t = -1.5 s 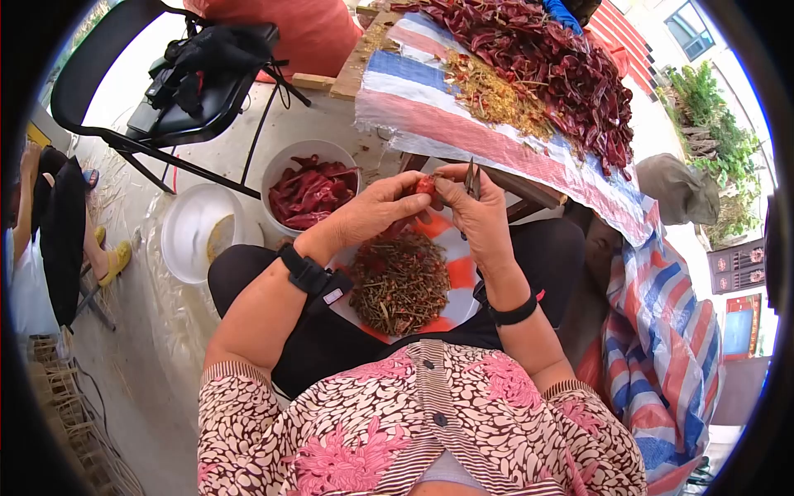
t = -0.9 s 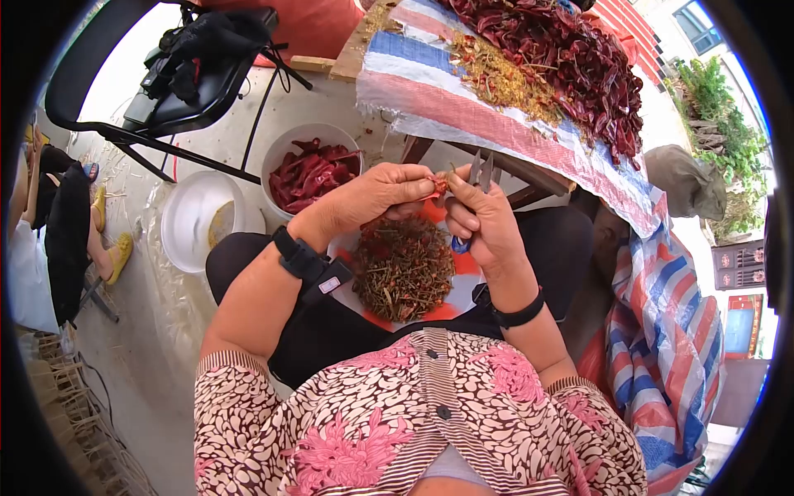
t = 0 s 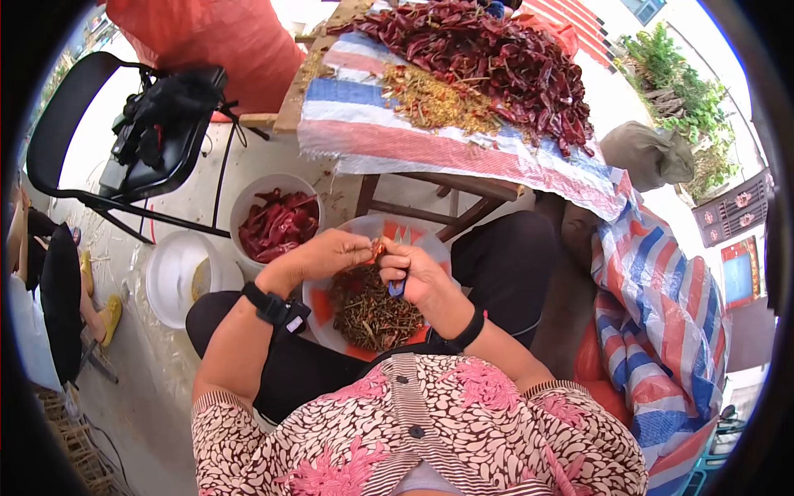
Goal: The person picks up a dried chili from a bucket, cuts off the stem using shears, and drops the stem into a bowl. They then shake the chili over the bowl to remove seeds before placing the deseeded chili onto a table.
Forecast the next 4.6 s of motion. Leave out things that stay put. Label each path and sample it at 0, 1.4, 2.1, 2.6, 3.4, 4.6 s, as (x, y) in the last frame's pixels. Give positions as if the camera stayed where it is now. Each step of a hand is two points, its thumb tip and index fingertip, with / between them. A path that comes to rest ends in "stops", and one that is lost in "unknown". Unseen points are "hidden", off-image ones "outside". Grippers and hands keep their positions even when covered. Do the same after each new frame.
small shears with blue handle: (397, 280) hidden (424, 206) (426, 202) (413, 247) (400, 234)
dried red chili: hidden (520, 118) (385, 203) (383, 199) (391, 215) (366, 223)
left hand: (372, 255)/(367, 261) (320, 250)/(320, 236) (386, 223)/(388, 176) (388, 211)/(391, 192) (384, 221)/(391, 221) (373, 226)/(373, 221)
right hand: (388, 235)/(384, 240) (524, 124)/(525, 115) (405, 208)/(408, 198) (400, 194)/(399, 190) (406, 195)/(400, 202) (379, 243)/(391, 229)

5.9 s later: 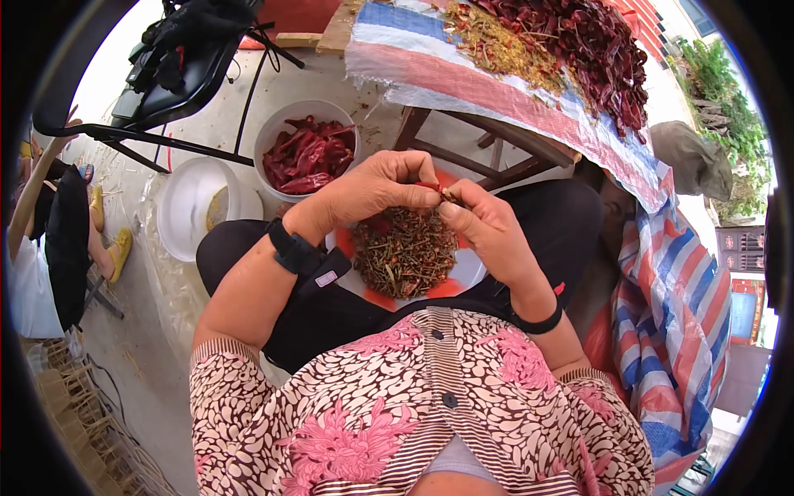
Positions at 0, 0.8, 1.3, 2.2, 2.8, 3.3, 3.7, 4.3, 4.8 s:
small shears with blue handle: (457, 201) (460, 248) (473, 232) (474, 212) hidden hidden hidden hidden (500, 105)
dried red chili: (431, 190) (439, 221) (419, 228) hidden hidden hidden hidden hidden hidden
dried red chili: hidden hidden hidden hidden hidden hidden hidden (574, 71) (447, 105)
left hand: (437, 196)/(431, 192) (428, 223)/(424, 221) (415, 231)/(414, 224) (326, 152)/(326, 138) (361, 183)/(361, 172) (376, 180)/(375, 166) (367, 192)/(367, 176) (425, 167)/(431, 150) (436, 108)/(445, 100)
right hand: (444, 204)/(442, 213) (483, 214)/(463, 246) (437, 248)/(440, 209) (462, 216)/(470, 212) (596, 115)/(599, 117) (595, 109)/(599, 113) (589, 112)/(593, 116) (574, 75)/(585, 72) (472, 116)/(479, 97)

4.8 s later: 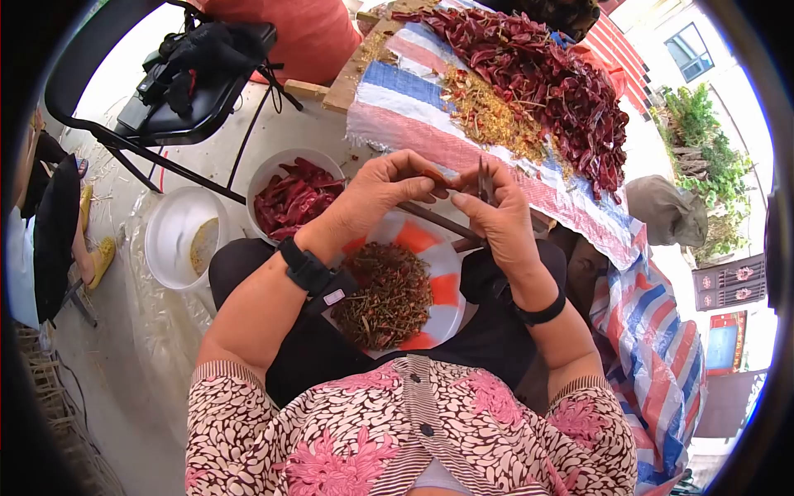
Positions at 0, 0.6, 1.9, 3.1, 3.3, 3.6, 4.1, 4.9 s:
small shears with blue handle: (485, 186) (511, 200) (587, 203) (479, 217) (454, 223) (465, 234) (471, 243) (431, 279)
dried red chili: (438, 182) (417, 186) (379, 218) hidden hidden hidden hidden hidden
dried red chili: hidden hidden (591, 167) (420, 212) (410, 215) (420, 223) (409, 235) (341, 201)
left hand: (428, 184)/(436, 176) (404, 180)/(412, 174) (385, 224)/(386, 218) (421, 229)/(420, 214) (418, 230)/(418, 214) (429, 240)/(436, 215) (423, 233)/(419, 223) (332, 206)/(339, 192)
right hand: (460, 195)/(467, 177) (506, 180)/(491, 186) (598, 167)/(595, 170) (444, 219)/(451, 202) (427, 217)/(425, 208) (437, 227)/(439, 219) (445, 230)/(442, 224) (421, 287)/(426, 269)

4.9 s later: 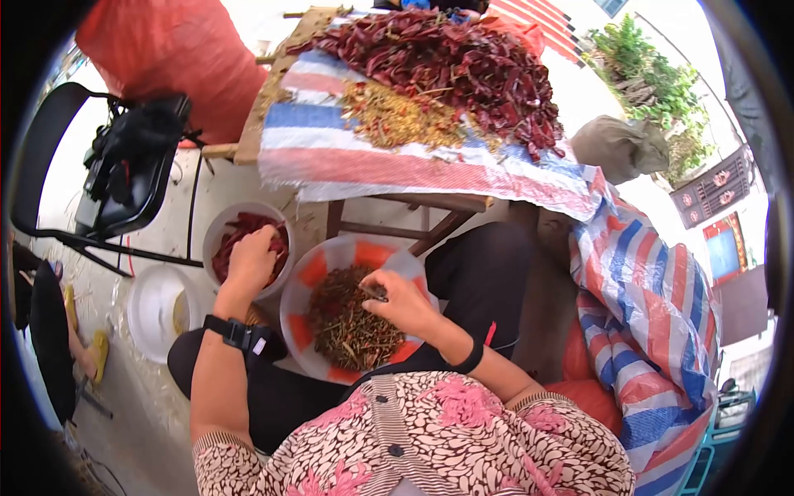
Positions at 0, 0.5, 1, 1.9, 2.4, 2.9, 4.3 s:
small shears with blue handle: (375, 293) hidden hidden (415, 165) (376, 180) (385, 195) (479, 171)
dried red chili: hidden hidden (535, 144) (355, 180) (335, 202) (332, 205) hidden
left hand: (269, 252)/(272, 237) (294, 276)/(294, 257) (308, 278)/(309, 262) (340, 221)/(307, 158) (338, 219)/(337, 191) (334, 206)/(341, 205) (326, 256)/(325, 240)
right hand: (366, 303)/(368, 285) (536, 160)/(541, 156) (541, 151)/(544, 155) (390, 171)/(391, 171) (358, 173)/(349, 190) (375, 179)/(358, 197) (473, 132)/(470, 141)

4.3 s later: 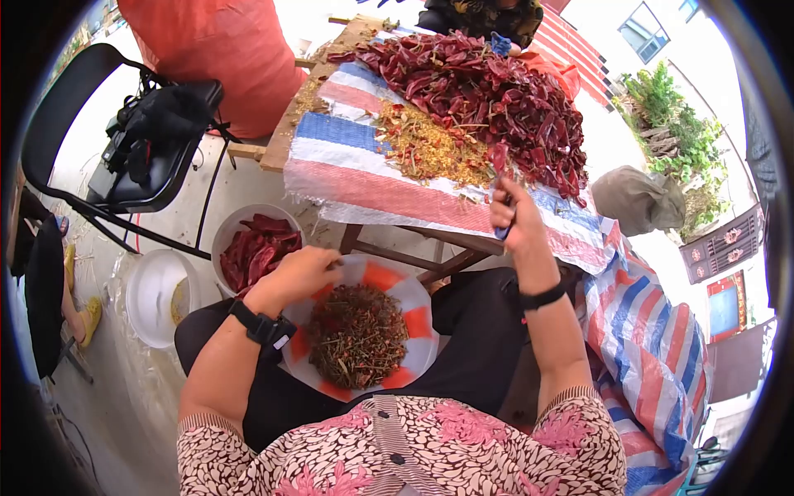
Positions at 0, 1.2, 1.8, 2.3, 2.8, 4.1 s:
small shears with blue handle: (505, 218) (386, 251) (390, 253) (370, 329) (521, 223) (421, 276)
dried red chili: (500, 161) (352, 264) (359, 266) (295, 247) hidden hidden
left hand: (340, 280)/(340, 262) (364, 258)/(371, 260) (363, 276)/(365, 281) (290, 259)/(287, 244) (305, 297)/(310, 277) (385, 279)/(396, 266)
right hand: (505, 178)/(501, 186) (364, 248)/(367, 238) (381, 232)/(376, 241) (363, 338)/(366, 322) (507, 217)/(511, 212) (398, 280)/(401, 260)

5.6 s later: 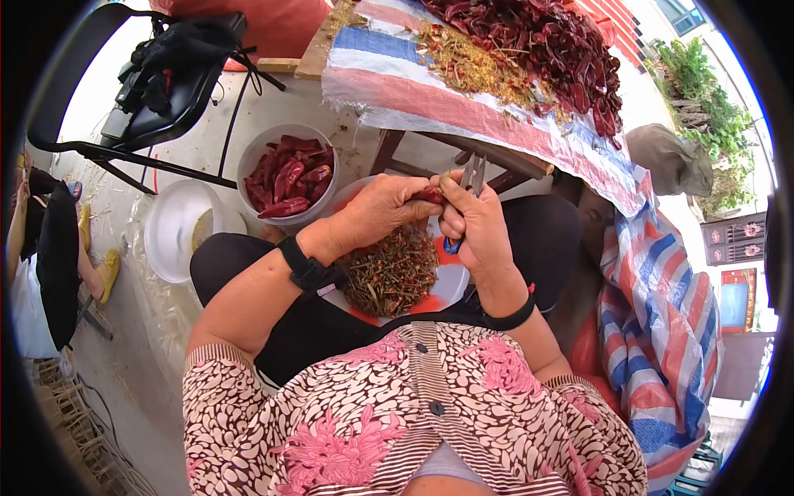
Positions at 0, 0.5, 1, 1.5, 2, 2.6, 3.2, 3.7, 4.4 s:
small shears with blue handle: (469, 192) (478, 199) (460, 222) (483, 219) (470, 210) (452, 198) (443, 204) (479, 207) (444, 216)
dried red chili: (429, 196) (430, 195) (427, 208) (411, 200) (405, 182) (411, 189) (422, 195) (418, 206) (419, 202)
left hand: (439, 211)/(448, 192) (444, 209)/(441, 218) (437, 224)/(442, 223) (424, 222)/(432, 211) (400, 193)/(419, 165) (408, 202)/(414, 174) (418, 203)/(416, 200) (412, 211)/(415, 205) (413, 216)/(415, 205)
right hand: (450, 179)/(448, 181) (448, 187)/(455, 186) (456, 190)/(446, 190) (484, 192)/(475, 196) (445, 220)/(455, 212) (444, 216)/(455, 189) (435, 213)/(438, 208) (498, 185)/(480, 193) (429, 220)/(440, 218)

